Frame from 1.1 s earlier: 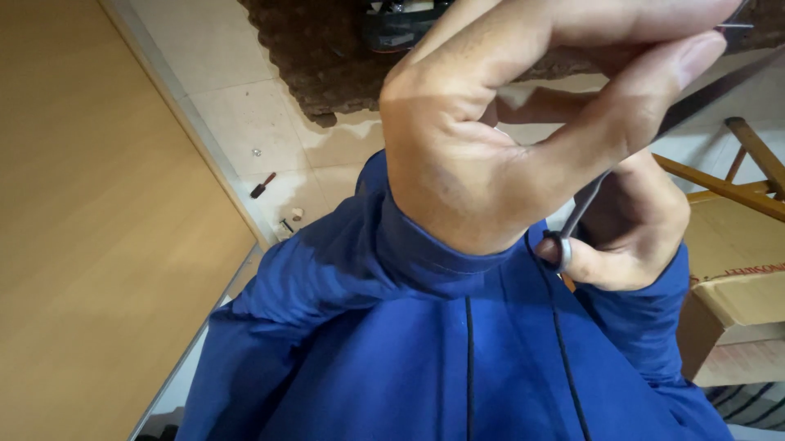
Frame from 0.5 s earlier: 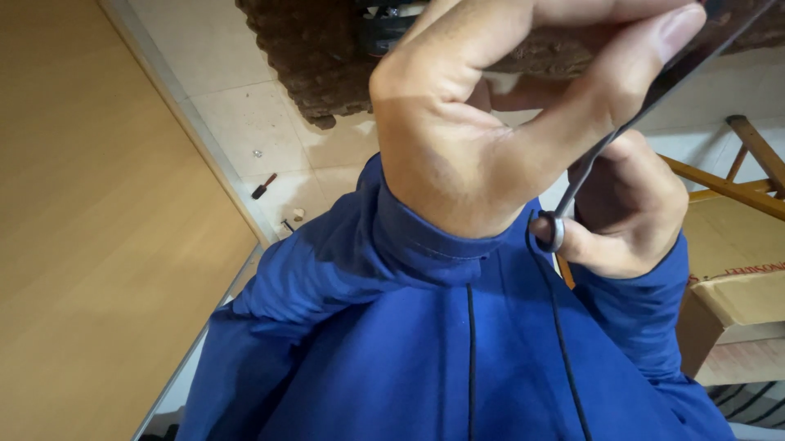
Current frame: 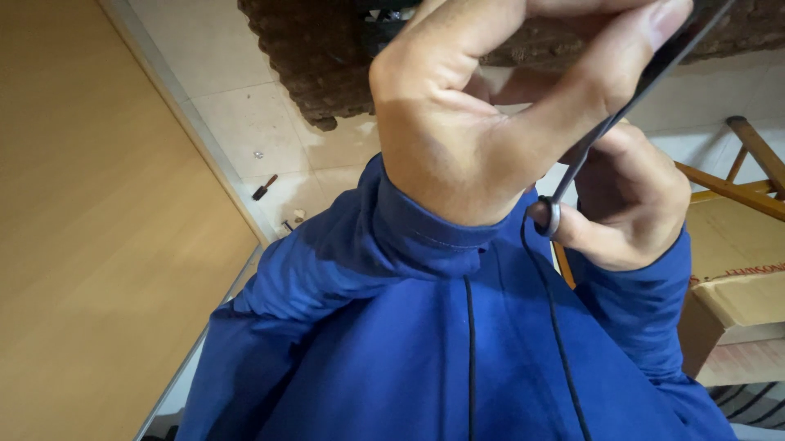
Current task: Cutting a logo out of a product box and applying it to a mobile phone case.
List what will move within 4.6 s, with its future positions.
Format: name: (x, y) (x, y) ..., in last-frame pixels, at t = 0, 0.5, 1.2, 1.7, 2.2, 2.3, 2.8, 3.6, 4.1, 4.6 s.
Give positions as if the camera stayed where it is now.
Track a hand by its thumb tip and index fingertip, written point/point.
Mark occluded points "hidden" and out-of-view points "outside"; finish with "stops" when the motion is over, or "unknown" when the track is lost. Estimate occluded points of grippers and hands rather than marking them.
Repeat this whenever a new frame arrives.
metal scissors: (626, 108) (612, 89) outside (700, 40) outside outside outside outside outside outside
black cutout with red logo: hidden hidden outside (628, 12) (778, 283) (784, 322) outside outside outside outside
left hand: (411, 105)/(408, 99) (582, 30)/(578, 25) outside (610, 22)/outside (740, 301)/(755, 277) (749, 333)/(767, 316) outside outside outside outside
right hand: (542, 214)/(563, 128) (534, 190)/(551, 121) (528, 84)/(536, 26) (612, 96)/(619, 81) outside/(781, 285) outside outside outside outside outside

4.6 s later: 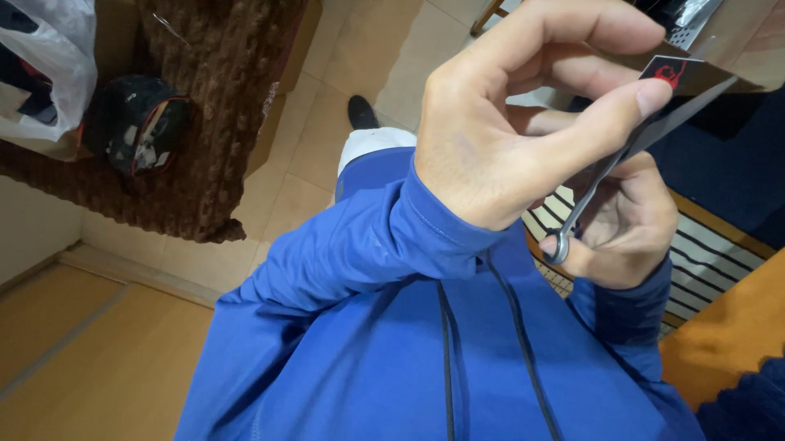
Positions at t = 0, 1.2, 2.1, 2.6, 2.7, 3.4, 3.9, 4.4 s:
metal scissors: (617, 157) (633, 157) (637, 157) (629, 163) (629, 163) (665, 152) (680, 176) outside
black cutout with red logo: (667, 77) (675, 81) (704, 75) (710, 76) (711, 76) (685, 56) (663, 55) (668, 81)
left hand: (638, 112)/(629, 59) (631, 94)/(628, 45) (418, 84)/(417, 67) (410, 105)/(409, 91) (409, 106)/(409, 92) (611, 90)/(597, 62) (637, 67)/(629, 19) (625, 73)/(625, 76)
right hand: (544, 245)/(583, 146) (549, 245)/(586, 142) (553, 231)/(593, 160) (565, 210)/(590, 168) (559, 226)/(589, 166) (570, 231)/(602, 154) (575, 223)/(610, 180) (710, 163)/(707, 148)

